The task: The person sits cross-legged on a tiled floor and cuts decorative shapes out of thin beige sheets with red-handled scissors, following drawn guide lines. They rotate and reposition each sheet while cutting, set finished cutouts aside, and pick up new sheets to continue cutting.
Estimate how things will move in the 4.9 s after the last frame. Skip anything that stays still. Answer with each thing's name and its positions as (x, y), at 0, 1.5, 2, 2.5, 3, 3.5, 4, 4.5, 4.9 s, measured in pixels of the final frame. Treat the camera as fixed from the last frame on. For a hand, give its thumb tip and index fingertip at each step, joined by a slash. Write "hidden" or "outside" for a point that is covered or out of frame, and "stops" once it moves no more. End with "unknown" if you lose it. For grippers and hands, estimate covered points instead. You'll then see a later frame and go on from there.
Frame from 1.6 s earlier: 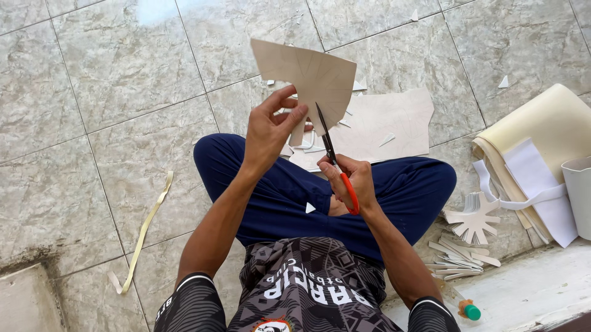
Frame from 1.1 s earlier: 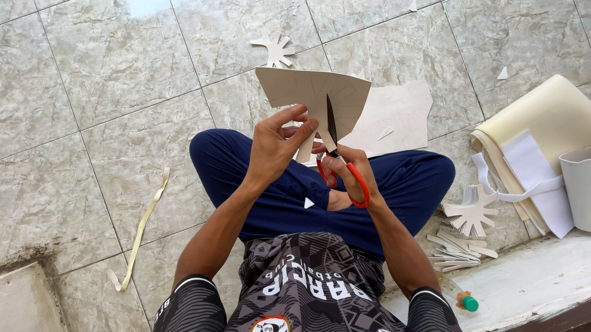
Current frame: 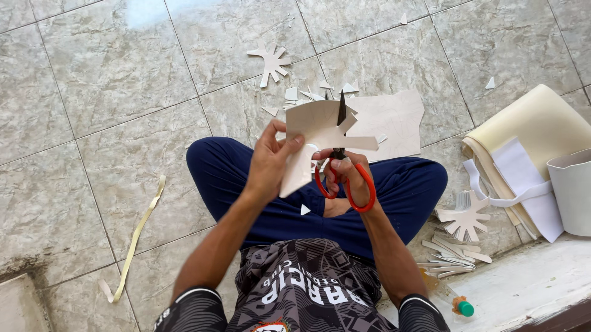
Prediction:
red-handled scissors: (339, 154) (362, 156) (343, 169) (342, 172) (349, 169) (346, 166) (351, 165) (376, 158) (383, 163)
small beige spoked cutout piece: (317, 135) (324, 80) (325, 97) (325, 106) (339, 122) (325, 128) (330, 139) (358, 131) (374, 134)
left hand: (302, 135)/(297, 131) (322, 112)/(314, 93) (325, 131)/(316, 107) (324, 139)/(316, 111) (333, 141)/(330, 128) (326, 143)/(321, 137) (308, 132)/(306, 110) (339, 140)/(338, 120) (353, 144)/(350, 123)
right hand: (335, 161)/(318, 159) (350, 159)/(354, 149) (336, 175)/(328, 169) (331, 176)/(331, 179) (341, 173)/(332, 171) (345, 173)/(329, 175) (349, 177)/(338, 177) (370, 158)/(353, 156) (379, 159)/(362, 163)

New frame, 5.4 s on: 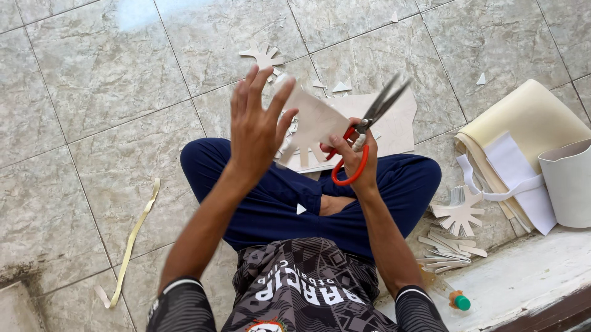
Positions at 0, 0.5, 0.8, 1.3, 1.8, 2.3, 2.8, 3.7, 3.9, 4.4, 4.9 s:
red-handled scissors: (361, 131) (351, 143) (338, 154) (344, 159) (346, 161) (341, 165) (342, 163) (352, 174) (354, 151) (344, 165) (367, 136)
small beige spoked cutout piece: (312, 124) (310, 69) (318, 69) (334, 83) (339, 92) (342, 116) (332, 112) (329, 132) (303, 121) (300, 134) (336, 117)
left hand: (300, 124)/(299, 107) (307, 102)/(298, 81) (310, 107)/(299, 81) (326, 123)/(315, 96) (323, 117)/(293, 71) (323, 126)/(329, 108) (328, 122)/(323, 112) (325, 139)/(325, 132) (299, 123)/(297, 114) (297, 133)/(299, 121) (314, 128)/(309, 115)
right hand: (335, 136)/(343, 124) (339, 147)/(343, 135) (330, 156)/(322, 150) (337, 162)/(326, 155) (332, 163)/(333, 168) (332, 167)/(329, 174) (338, 168)/(323, 168) (341, 156)/(337, 169) (344, 155)/(336, 156) (335, 171)/(331, 171) (343, 139)/(347, 131)

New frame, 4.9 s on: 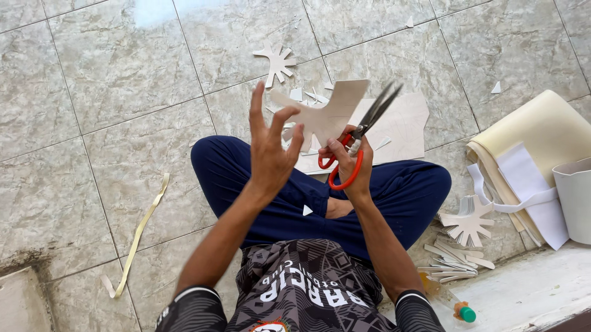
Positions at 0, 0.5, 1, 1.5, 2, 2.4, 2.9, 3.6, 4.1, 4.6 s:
red-handled scissors: (357, 136) (327, 163) (324, 161) (328, 164) (331, 161) (332, 156) (345, 176) (347, 179) (377, 132) (328, 164)
small beige spoked cutout piece: (326, 116) (300, 88) (311, 99) (311, 106) (320, 121) (320, 121) (321, 132) (324, 133) (327, 117) (295, 82)
left hand: (299, 126)/(293, 111) (294, 107)/(281, 77) (308, 121)/(293, 90) (308, 125)/(280, 86) (305, 130)/(271, 85) (302, 134)/(298, 119) (304, 128)/(300, 121) (316, 127)/(311, 116) (307, 128)/(293, 106) (295, 97)/(284, 75)
right hand: (333, 139)/(338, 131) (322, 165)/(312, 164) (315, 163)/(309, 156) (314, 167)/(314, 170) (322, 164)/(311, 158) (328, 163)/(313, 166) (338, 156)/(319, 165) (343, 149)/(324, 159) (346, 128)/(361, 120) (324, 165)/(314, 163)

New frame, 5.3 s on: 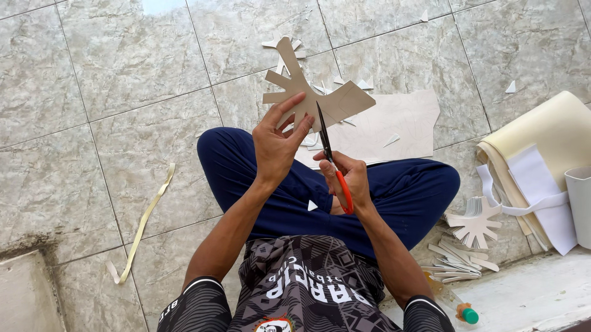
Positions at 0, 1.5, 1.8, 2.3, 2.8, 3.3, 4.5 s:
red-handled scissors: (331, 160) (351, 177) (348, 178) (344, 181) (369, 137) (332, 168) (332, 155)
small beige spoked cutout piece: (310, 101) (339, 136) (333, 134) (334, 138) (315, 115) (273, 74) (306, 112)
left hand: (311, 120)/(303, 94) (313, 145)/(323, 146) (330, 128)/(322, 106) (330, 130)/(325, 109) (308, 123)/(282, 87) (292, 97)/(288, 87) (314, 126)/(313, 121)
right hand: (320, 162)/(316, 161) (347, 154)/(330, 163) (341, 156)/(329, 171) (338, 158)/(328, 168) (339, 138)/(349, 126) (322, 168)/(318, 164) (325, 160)/(313, 154)

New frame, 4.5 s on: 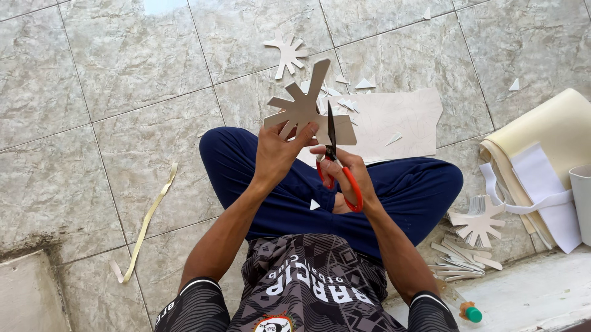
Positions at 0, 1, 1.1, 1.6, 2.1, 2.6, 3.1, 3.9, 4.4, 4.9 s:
red-handled scissors: (332, 155) (341, 153) (341, 152) (341, 147) (379, 151) (374, 161) (352, 162) (361, 152) (390, 146) (334, 157)
small beige spoked cutout piece: (306, 112) (322, 118) (324, 117) (330, 117) (289, 71) (253, 40) stops
large beige sheet: (386, 126) (386, 126) (386, 126) (386, 126) (386, 126) (386, 126) (386, 126) (433, 83) (368, 101) (324, 71)
left hand: (314, 126)/(313, 121) (324, 125)/(317, 87) (325, 125)/(324, 96) (330, 123)/(328, 102) (273, 60)/(261, 51) (277, 70)/(256, 60) (335, 105)/(332, 87) (337, 67)/(346, 63) (303, 81)/(280, 72) (272, 90)/(275, 69)
right hand: (325, 160)/(314, 154) (337, 161)/(321, 158) (336, 160)/(322, 157) (338, 155)/(326, 162) (369, 151)/(359, 157) (364, 160)/(358, 169) (345, 147)/(339, 160) (373, 137)/(355, 131) (379, 122)/(381, 122) (329, 146)/(320, 148)

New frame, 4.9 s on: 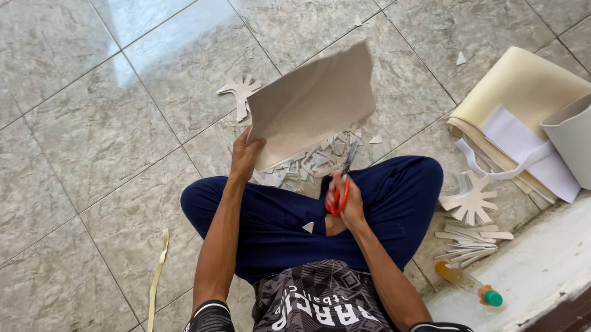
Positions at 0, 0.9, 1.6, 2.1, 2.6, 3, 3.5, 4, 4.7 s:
red-handled scissors: (344, 177) (334, 172) (327, 185) (313, 194) (309, 182) (308, 178) (319, 166) (415, 177) (377, 194)
large beige sheet: (312, 106) (365, 72) (317, 130) (304, 144) (302, 152) (294, 160) (291, 161) (296, 111) (296, 111)
angular beige sheet piece: hidden hidden hidden hidden hidden hidden hidden (352, 161) (320, 153)
left hand: (268, 134)/(266, 114) (262, 136)/(261, 122) (281, 148)/(282, 139) (272, 158)/(270, 151) (264, 156)/(263, 146) (260, 159)/(261, 151) (265, 163)/(266, 155) (311, 156)/(315, 134) (306, 169)/(312, 166)
right hand: (336, 168)/(327, 172) (326, 175)/(323, 180) (320, 186)/(319, 197) (303, 181)/(303, 199) (306, 178)/(295, 185) (305, 179)/(296, 186) (315, 170)/(313, 181) (388, 161)/(391, 160) (368, 187)/(368, 180)

